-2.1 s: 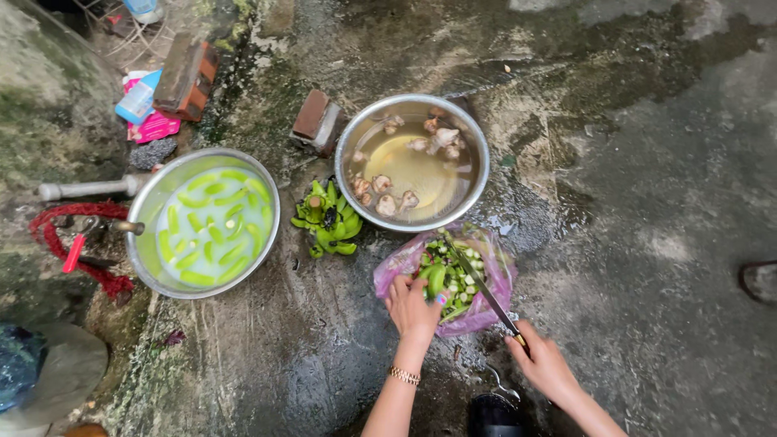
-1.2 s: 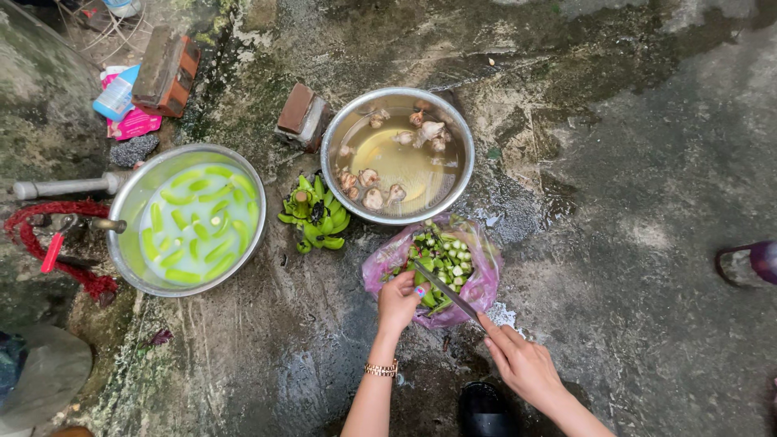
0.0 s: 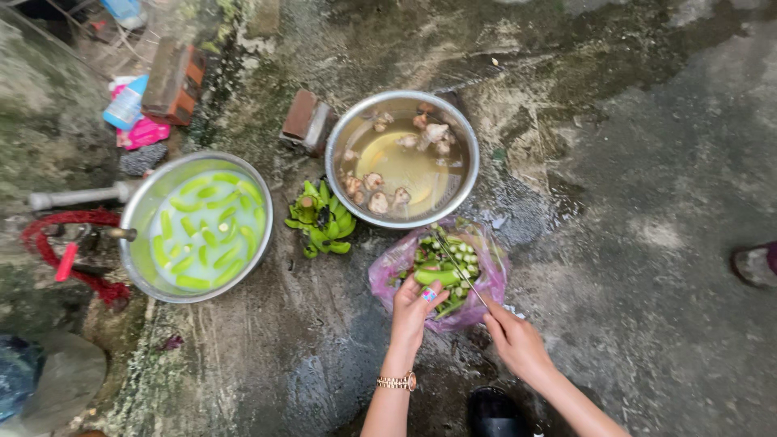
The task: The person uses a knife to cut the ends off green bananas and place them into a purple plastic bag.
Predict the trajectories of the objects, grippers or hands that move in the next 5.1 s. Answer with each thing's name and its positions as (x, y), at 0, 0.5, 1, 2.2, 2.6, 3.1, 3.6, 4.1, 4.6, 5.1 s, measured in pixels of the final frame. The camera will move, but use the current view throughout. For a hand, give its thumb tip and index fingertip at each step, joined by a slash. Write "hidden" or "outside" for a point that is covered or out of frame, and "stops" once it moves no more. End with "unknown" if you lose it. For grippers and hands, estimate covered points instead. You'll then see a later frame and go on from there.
kitchen knife: (470, 284) (470, 297) (481, 298) (477, 295) (461, 309) (470, 300) (480, 300) (489, 306) (476, 309) (462, 311)
small green banana: (435, 278) (248, 227) hidden hidden hidden hidden hidden hidden hidden hidden
small green banana: hidden (427, 268) (433, 267) (420, 270) (408, 269) (436, 284) (368, 278) hidden hidden hidden
left hand: (434, 284)/(433, 268) (275, 241)/(255, 235) (427, 277)/(429, 259) (428, 277)/(420, 266) (415, 274)/(408, 267) (441, 289)/(435, 274) (373, 288)/(362, 260) (323, 254)/(294, 233) (431, 292)/(418, 275) (428, 291)/(419, 275)
right hand: (487, 318)/(484, 295) (488, 328)/(485, 309) (498, 331)/(495, 308) (493, 326)/(490, 303) (481, 346)/(478, 318) (483, 326)/(480, 305) (491, 326)/(489, 305) (496, 330)/(495, 307) (496, 342)/(493, 318) (490, 349)/(483, 317)

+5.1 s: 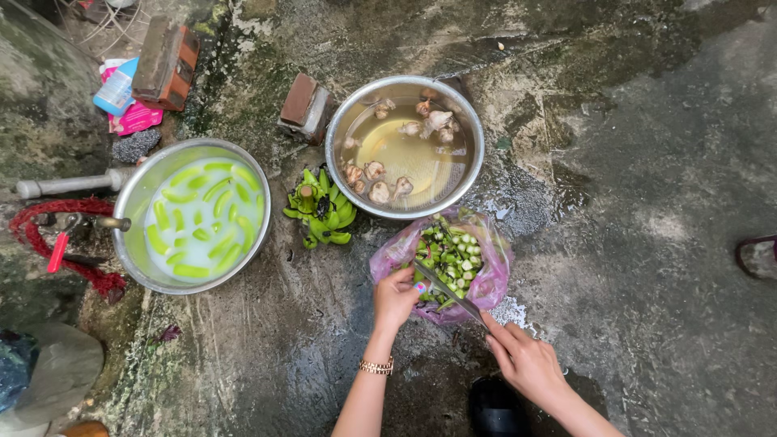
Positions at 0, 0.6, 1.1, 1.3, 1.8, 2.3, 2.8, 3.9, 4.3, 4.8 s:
kitchen knife: (461, 303) (461, 305) (458, 307) (462, 295) (465, 299) (465, 300) (465, 293) (463, 305) (450, 280) (465, 310)
bunch of green bananas: (319, 208) (319, 208) (319, 208) (319, 208) (319, 208) (319, 208) (318, 245) (449, 259) stops
curved green banana: (419, 276) (404, 268) (400, 274) (421, 277) (226, 218) hidden hidden hidden hidden hidden
small green banana: hidden hidden hidden hidden hidden hidden hidden (413, 273) (417, 273) (399, 267)
left hand: (426, 283)/(417, 267) (408, 272)/(398, 264) (411, 273)/(401, 270) (426, 280)/(416, 272) (244, 227)/(203, 231) (324, 231)/(335, 228) (293, 282)/(297, 282) (412, 272)/(414, 273) (416, 281)/(413, 274) (415, 270)/(401, 258)
right hand: (490, 342)/(483, 309) (483, 342)/(478, 315) (481, 346)/(474, 312) (477, 327)/(474, 303) (480, 327)/(476, 304) (481, 328)/(478, 304) (488, 327)/(485, 300) (485, 341)/(481, 314) (465, 311)/(464, 288) (485, 347)/(481, 319)

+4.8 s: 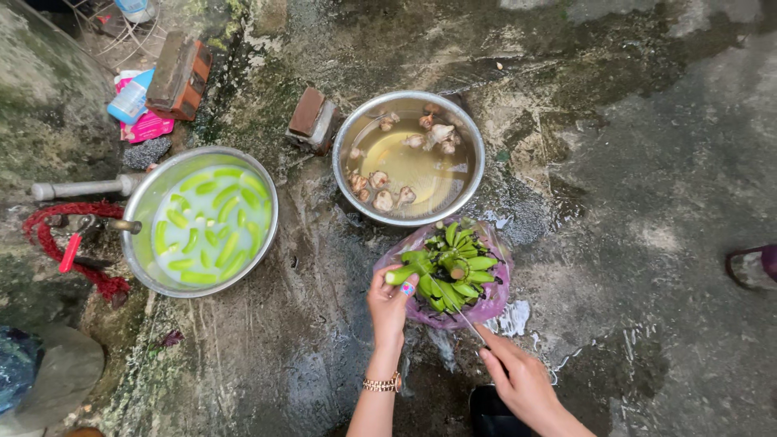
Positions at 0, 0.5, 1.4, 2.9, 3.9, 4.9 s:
kitchen knife: (465, 318) (453, 300) (472, 292) (477, 313) (450, 297) (479, 312)
bunch of green bananas: (453, 267) (453, 267) (453, 267) (445, 253) (432, 252) (434, 241)
small green banana: hidden hidden hidden (434, 278) (420, 271) (422, 271)
left hand: (415, 279)/(402, 267) (425, 286)/(412, 272) (371, 242)/(375, 237) (447, 290)/(440, 275) (424, 284)/(425, 281) (435, 279)/(427, 264)
right hand: (485, 354)/(481, 327) (478, 344)/(473, 308) (491, 331)/(488, 307) (498, 353)/(488, 332) (463, 326)/(459, 306) (503, 357)/(499, 320)

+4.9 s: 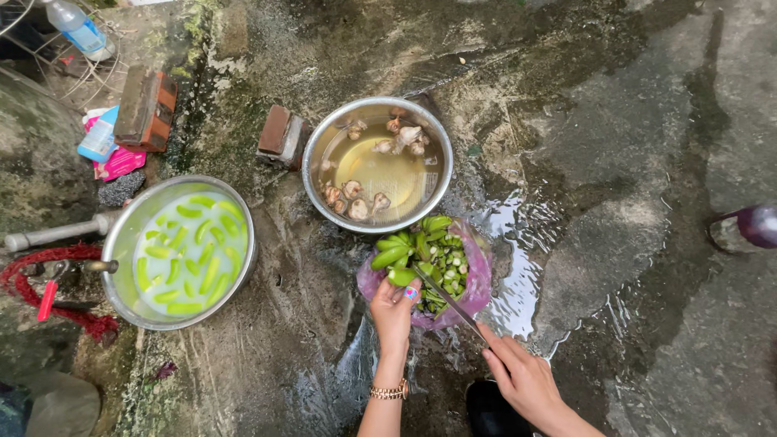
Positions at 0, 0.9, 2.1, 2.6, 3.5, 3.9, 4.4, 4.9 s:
kitchen knife: (460, 312) (464, 311) (464, 301) (458, 300) (437, 292) (460, 315) (453, 319) (464, 310)
small green banana: hidden (416, 283) (200, 236) hidden hidden hidden hidden hidden
small green banana: hidden hidden hidden hidden (407, 270) (403, 277) (396, 283) (404, 287)
left hand: (416, 283)/(407, 270) (423, 295)/(410, 272) (272, 267)/(253, 258) (396, 267)/(386, 251) (410, 277)/(399, 265) (403, 282)/(392, 272) (407, 285)/(395, 285) (400, 293)/(397, 269)
right hand: (487, 355)/(480, 318) (494, 351)/(484, 317) (486, 338)/(482, 311) (477, 342)/(471, 314) (448, 323)/(451, 298) (480, 355)/(476, 326) (480, 366)/(473, 327) (475, 342)/(474, 313)

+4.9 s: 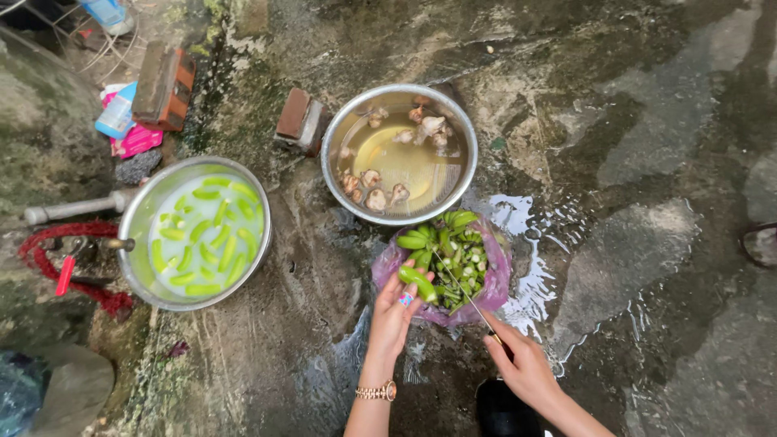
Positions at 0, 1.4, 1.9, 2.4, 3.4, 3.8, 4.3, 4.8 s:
kitchen knife: (477, 308) (490, 309) (470, 317) (464, 307) (461, 320) (461, 319) (468, 316) (460, 306)
bunch of green bananas: (436, 235) (443, 242) (445, 257) stops
small green banana: hidden hidden (414, 280) (408, 278) (399, 281) (406, 283) (422, 286) (440, 305)
left hand: (413, 288)/(411, 263) (429, 270)/(419, 268) (426, 289)/(415, 277) (418, 282)/(408, 271) (409, 283)/(400, 284) (421, 286)/(412, 286) (430, 295)/(416, 278) (447, 308)/(439, 291)
right hand: (487, 341)/(487, 312) (504, 349)/(503, 317) (495, 351)/(485, 319) (488, 339)/(479, 310) (490, 365)/(483, 329) (490, 364)/(484, 327) (495, 358)/(489, 326) (485, 347)/(479, 313)

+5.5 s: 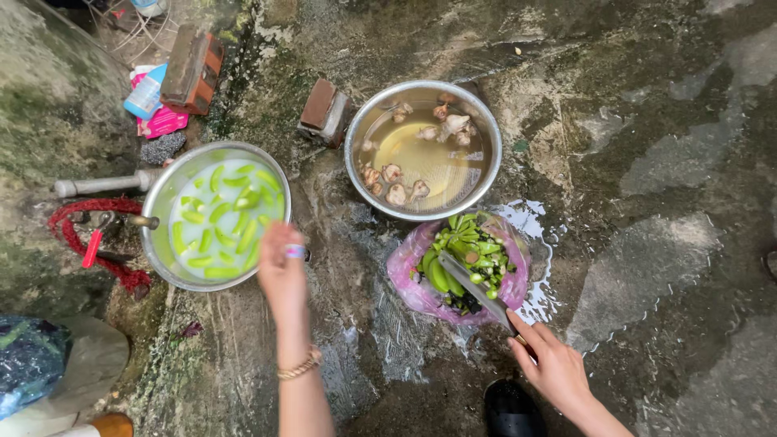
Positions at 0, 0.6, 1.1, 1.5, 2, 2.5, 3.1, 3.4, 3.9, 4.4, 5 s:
kitchen knife: (488, 303) (488, 316) (492, 313) (486, 291) (474, 286) (470, 291) (473, 289) (472, 287) (489, 310) (490, 318) (500, 312)
small green banana: hidden hidden (433, 274) (432, 269) (434, 278) (430, 283) (423, 276) (397, 267) (427, 277) (442, 284) (334, 250)
left hand: (300, 240)/(288, 227) (486, 298)/(479, 279) (421, 272)/(410, 271) (441, 277)/(426, 265) (438, 287)/(429, 272) (425, 283)/(428, 276) (422, 287)/(416, 261) (396, 275)/(383, 257) (430, 286)/(423, 273) (449, 292)/(441, 277) (338, 258)/(325, 244)
right hand: (513, 344)/(511, 311) (515, 356)/(508, 323) (515, 346)/(507, 318) (510, 319)/(503, 299) (485, 305)/(478, 288) (495, 318)/(484, 294) (487, 308)/(480, 289) (483, 305)/(476, 287) (515, 349)/(508, 321) (513, 357)/(506, 324) (519, 347)/(514, 320)

